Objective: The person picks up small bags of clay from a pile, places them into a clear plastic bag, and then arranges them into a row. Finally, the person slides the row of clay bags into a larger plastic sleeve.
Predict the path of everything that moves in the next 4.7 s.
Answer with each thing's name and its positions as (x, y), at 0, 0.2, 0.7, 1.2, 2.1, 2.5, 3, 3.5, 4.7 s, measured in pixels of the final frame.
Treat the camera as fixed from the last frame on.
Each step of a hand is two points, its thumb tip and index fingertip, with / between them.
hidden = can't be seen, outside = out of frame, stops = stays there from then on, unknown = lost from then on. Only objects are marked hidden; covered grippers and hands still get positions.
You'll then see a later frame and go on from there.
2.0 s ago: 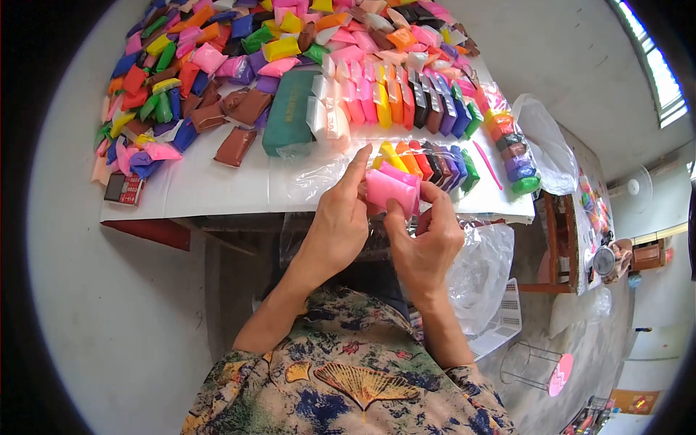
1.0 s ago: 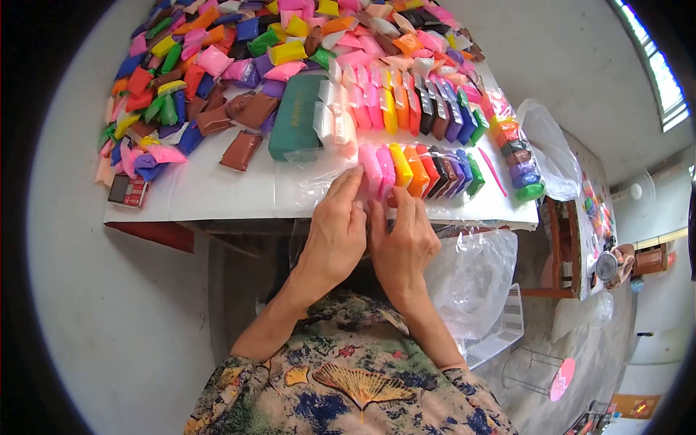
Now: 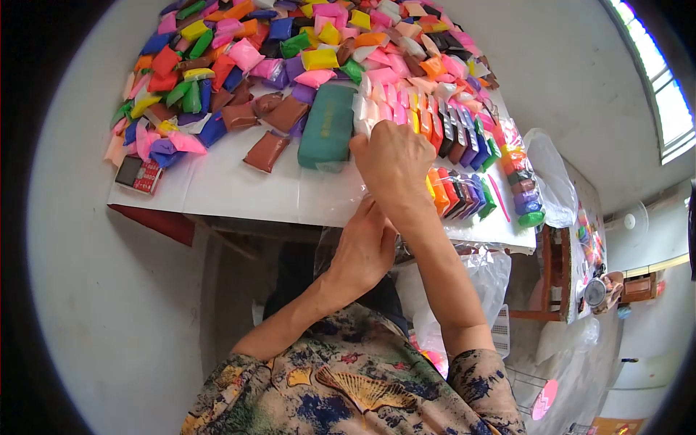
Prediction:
pair of white and peach clay bags: (362, 130) (362, 130) (424, 143) (398, 209) (374, 188) (373, 178) (376, 179) (377, 180) (394, 178)
clear plastic sleeve with colorful clay bags: (432, 194) (432, 193) (423, 201) (428, 197) (428, 198) (427, 194) (429, 193) (430, 193) (446, 194)
left hand: (389, 223)/(399, 194) (384, 224)/(394, 195) (371, 219)/(381, 174) (372, 223)/(375, 173) (359, 239)/(356, 194) (361, 234)/(355, 186) (375, 204)/(362, 183) (374, 204)/(367, 187) (380, 210)/(381, 181)
right hand: (353, 135)/(378, 147) (358, 143)/(379, 145) (430, 144)/(443, 147) (396, 223)/(414, 207) (370, 203)/(394, 207) (368, 209)/(392, 192) (376, 220)/(394, 202) (384, 219)/(397, 197) (490, 220)/(527, 192)

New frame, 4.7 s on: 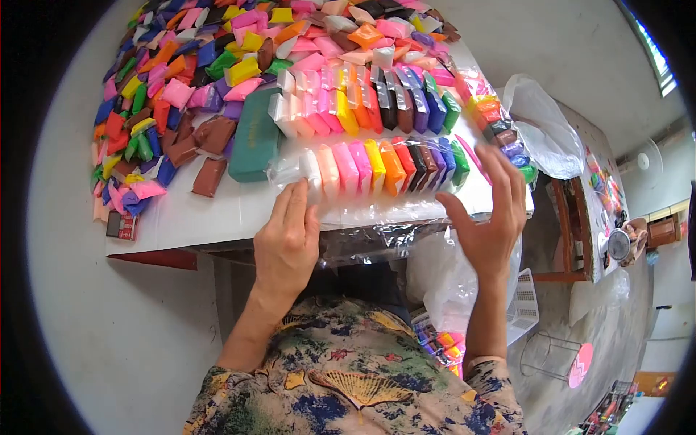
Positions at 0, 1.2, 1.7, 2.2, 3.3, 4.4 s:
pair of white and peach clay bags: (319, 171) hidden hidden (308, 152) hidden hidden
clear plastic sleeve with colorful clay bags: (377, 174) (384, 169) (391, 169) (394, 169) (379, 166) (374, 161)
left hand: (310, 210)/(302, 179) (374, 186)/(380, 127) (378, 180)/(391, 133) (392, 188)/(403, 128) (366, 189)/(372, 133) (355, 185)/(365, 130)
right hand: (446, 192)/(480, 148) (428, 189)/(446, 136) (421, 188)/(445, 135) (420, 189)/(441, 133) (402, 188)/(421, 130) (385, 189)/(396, 136)

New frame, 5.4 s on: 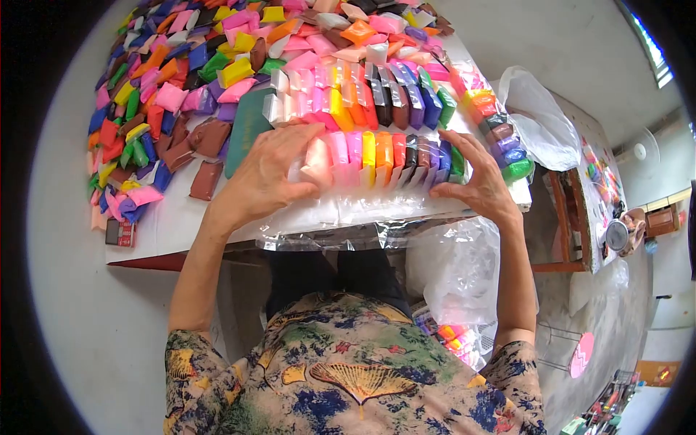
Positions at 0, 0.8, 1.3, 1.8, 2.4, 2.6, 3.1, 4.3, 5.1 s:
clear plastic sleeve with colorful clay bags: (372, 165) (367, 166) (370, 164) (370, 165) (370, 165) (370, 165) (386, 175) (369, 165) (368, 162)
left hand: (312, 186)/(319, 129) (295, 195)/(287, 197) (307, 194)/(300, 187) (290, 180)/(281, 166) (338, 224)/(321, 179) (363, 279)/(378, 215) (397, 223)/(405, 145) (302, 200)/(297, 203) (285, 177)/(272, 182)
right hand: (432, 194)/(442, 131) (441, 198)/(458, 135) (436, 190)/(451, 138) (430, 188)/(443, 140) (441, 192)/(458, 141) (426, 256)/(440, 192) (421, 218)/(426, 211) (387, 185)/(391, 134) (390, 181)/(394, 135)

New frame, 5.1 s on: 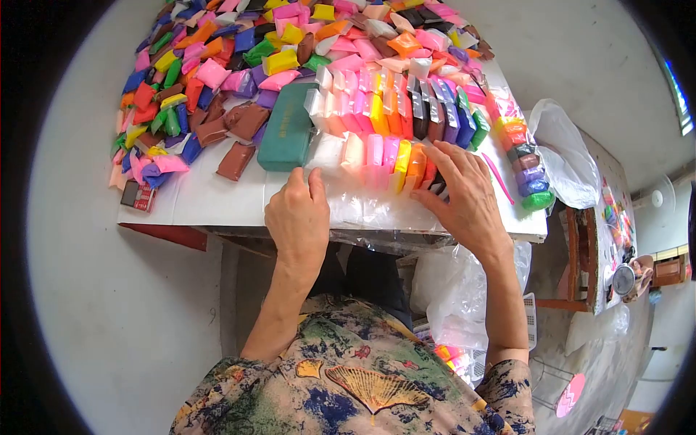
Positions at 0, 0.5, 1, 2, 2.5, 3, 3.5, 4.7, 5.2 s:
pair of white and peach clay bags: (340, 153) (339, 152) (336, 151) (339, 145) (344, 150) (351, 147) (355, 146) (351, 153) (350, 154)
left hand: (317, 171)/(303, 174) (324, 168)/(306, 176) (320, 167)/(314, 169) (329, 166)/(335, 157) (342, 175)/(329, 152) (345, 168)/(343, 137) (346, 173)/(341, 141) (346, 182)/(335, 154) (343, 184)/(335, 155)
right hand: (418, 192)/(429, 148) (419, 191)/(427, 150) (419, 191)/(426, 150) (419, 191)/(426, 150) (420, 190)/(428, 150) (419, 191)/(427, 148) (432, 196)/(445, 140) (418, 197)/(435, 149) (402, 267)/(408, 232)

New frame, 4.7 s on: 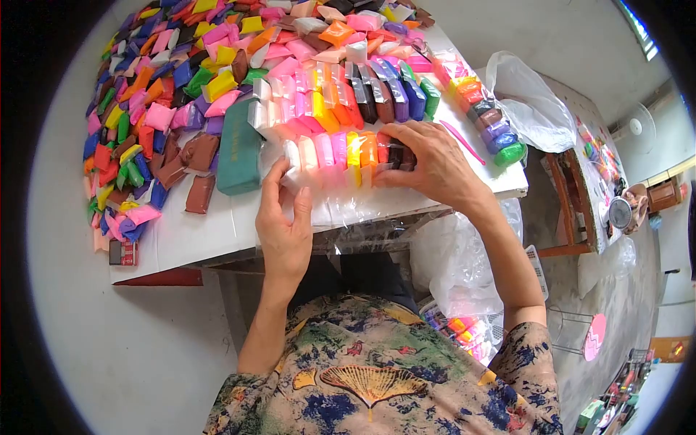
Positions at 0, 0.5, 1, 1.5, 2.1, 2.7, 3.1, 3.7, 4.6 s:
pair of white and peach clay bags: (299, 158) (297, 160) (297, 160) (297, 160) (297, 160) hidden hidden hidden (311, 171)
left hand: (304, 187)/(287, 163) (300, 191)/(285, 164) (302, 188)/(290, 168) (300, 196)/(290, 165) (320, 202)/(305, 170) (314, 172)/(306, 167) (313, 153)/(301, 151) (311, 170)/(302, 163) (310, 150)/(298, 151)
right hand: (379, 182)/(385, 130) (381, 257)/(376, 221) (393, 217)/(396, 205) (396, 206)/(402, 198) (394, 186)/(396, 182) (400, 165)/(403, 160) (402, 154)/(406, 155) (402, 155)/(409, 153) (402, 141)/(406, 143)

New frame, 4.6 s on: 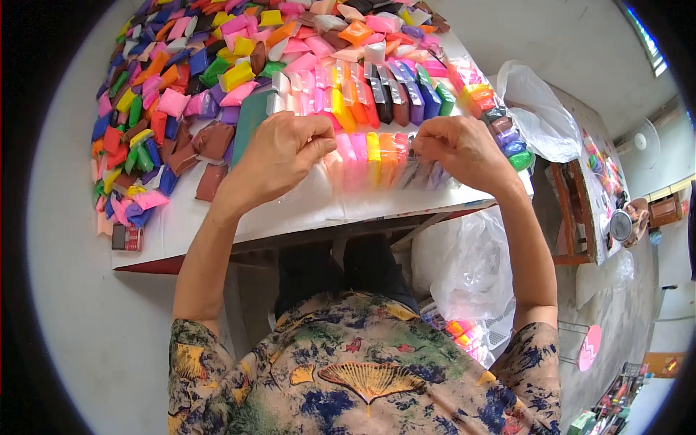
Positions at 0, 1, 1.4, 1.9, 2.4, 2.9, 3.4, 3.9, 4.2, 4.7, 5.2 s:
pair of pink clay bags: (351, 157) (357, 175) hidden hidden hidden hidden hidden hidden (363, 185) (352, 170) (349, 178)
pair of white and peach clay bags: (329, 165) hidden hidden hidden hidden hidden hidden hidden hidden (322, 175) (317, 178)
clear plastic sleeve with colorful clay bags: (376, 162) (379, 163) (392, 168) (389, 163) (391, 163) (391, 162) (393, 164) (397, 171) (390, 170) (366, 174) (360, 173)
left hand: (330, 145)/(317, 145) (340, 151)/(352, 135) (386, 154)/(393, 145) (385, 151)/(385, 143) (387, 147)/(375, 141) (388, 149)/(375, 143) (392, 150)/(377, 145) (393, 148)/(380, 143) (379, 120)/(380, 110) (280, 226)/(277, 204) (275, 209)/(297, 205)
right hand: (418, 142)/(422, 145) (405, 153)/(430, 151) (403, 153)/(430, 149) (457, 160)/(458, 155) (462, 154)/(473, 160) (500, 154)/(503, 142) (463, 167)/(467, 160) (428, 166)/(433, 159) (411, 169)/(419, 159) (365, 166)/(364, 145) (346, 167)/(343, 160)

